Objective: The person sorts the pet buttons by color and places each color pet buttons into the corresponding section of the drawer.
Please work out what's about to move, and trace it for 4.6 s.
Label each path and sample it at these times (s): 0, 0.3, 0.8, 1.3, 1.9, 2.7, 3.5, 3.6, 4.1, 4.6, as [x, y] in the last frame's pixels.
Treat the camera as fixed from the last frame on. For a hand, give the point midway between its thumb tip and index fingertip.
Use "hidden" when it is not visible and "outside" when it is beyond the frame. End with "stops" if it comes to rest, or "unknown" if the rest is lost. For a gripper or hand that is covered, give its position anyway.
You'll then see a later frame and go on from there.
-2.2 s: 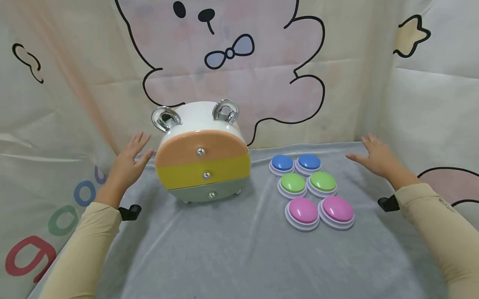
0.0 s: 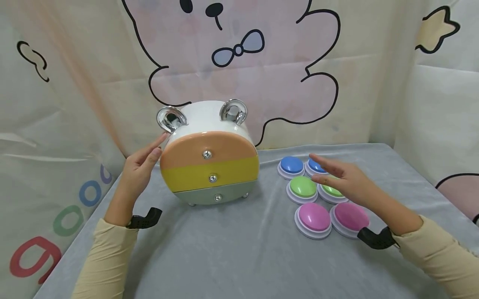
right hand: [316, 166] [303, 167] [274, 174] [249, 173] [235, 165] [216, 163] [206, 156] stops

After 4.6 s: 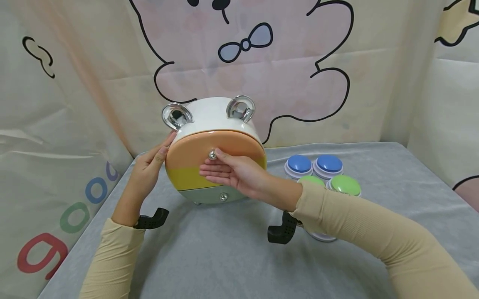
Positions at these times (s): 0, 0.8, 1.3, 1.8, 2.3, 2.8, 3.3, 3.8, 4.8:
orange drawer with silver knob: [214, 148] [215, 158] [215, 166] [216, 167] [215, 171] [215, 175] stops
right hand: [212, 157] [215, 171] [215, 182] [215, 184] [214, 191] [212, 197] [238, 229] [281, 175] [302, 156]

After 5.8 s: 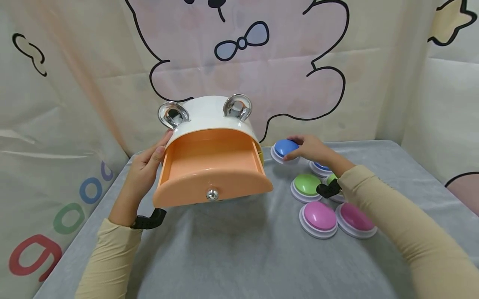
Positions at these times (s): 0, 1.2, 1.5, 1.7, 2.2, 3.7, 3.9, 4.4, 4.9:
blue pet button: [286, 150] [281, 138] [280, 134] [278, 130] [252, 128] [193, 158] [194, 160] [190, 165] [189, 167]
right hand: [289, 149] [283, 132] [283, 129] [280, 124] [255, 121] [196, 153] [197, 156] [192, 162] [193, 161]

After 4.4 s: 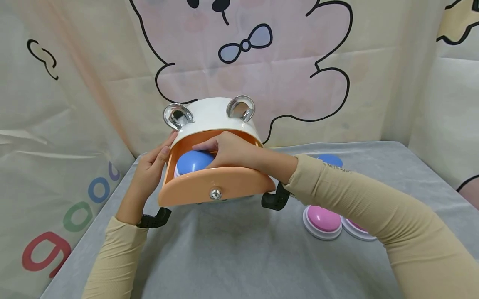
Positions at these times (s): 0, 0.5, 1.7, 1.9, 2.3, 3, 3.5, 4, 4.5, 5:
blue pet button: [330, 161] [330, 161] [330, 161] [330, 161] [330, 161] [330, 161] [327, 165] [326, 163] [332, 149] [321, 141]
right hand: [197, 162] [198, 161] [336, 133] [342, 138] [345, 145] [339, 159] [336, 162] [335, 163] [341, 148] [331, 139]

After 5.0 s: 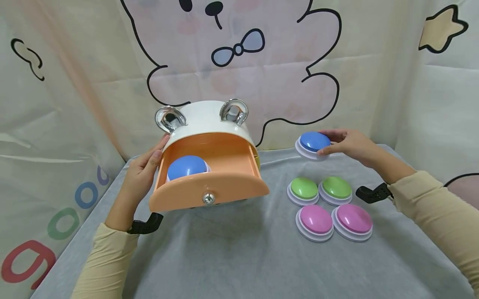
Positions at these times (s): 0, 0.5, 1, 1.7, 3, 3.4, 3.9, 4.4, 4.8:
blue pet button: [314, 145] [299, 142] [285, 143] [263, 146] [235, 153] [232, 158] [227, 160] stops
right hand: [322, 142] [308, 138] [294, 139] [271, 140] [241, 151] [238, 158] [235, 159] [235, 153] [233, 193]

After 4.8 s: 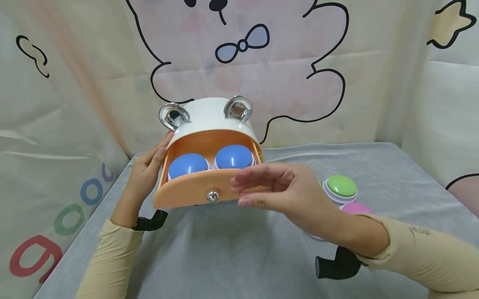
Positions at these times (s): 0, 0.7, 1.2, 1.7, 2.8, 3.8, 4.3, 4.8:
orange drawer with silver knob: [213, 178] [213, 178] [213, 177] [211, 172] [212, 162] [212, 153] [212, 149] [212, 147]
right hand: [240, 191] [219, 213] [213, 198] [211, 189] [213, 178] [213, 165] [213, 161] [212, 156]

